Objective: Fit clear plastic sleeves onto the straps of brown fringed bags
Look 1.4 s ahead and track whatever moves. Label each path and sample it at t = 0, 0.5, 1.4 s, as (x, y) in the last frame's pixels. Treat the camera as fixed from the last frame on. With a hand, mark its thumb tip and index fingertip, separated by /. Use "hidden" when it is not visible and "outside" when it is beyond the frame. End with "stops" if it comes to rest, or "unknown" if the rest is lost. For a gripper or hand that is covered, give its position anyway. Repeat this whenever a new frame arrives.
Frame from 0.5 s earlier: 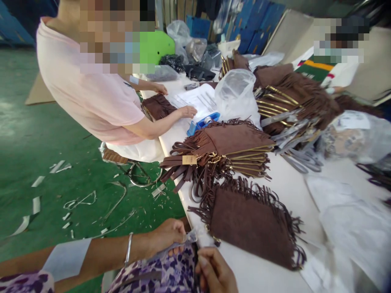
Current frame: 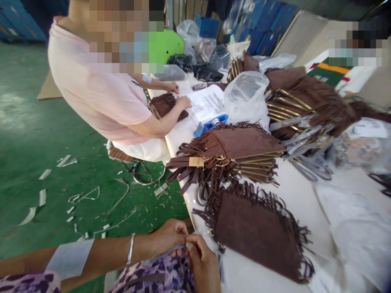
clear plastic sleeve on bag strap: (182, 247) (182, 246) (188, 241)
left hand: (188, 242)/(188, 242) (182, 243)/(187, 242) (190, 230)/(187, 241)
right hand: (190, 243)/(185, 246) (193, 241)/(185, 242) (193, 238)/(196, 228)

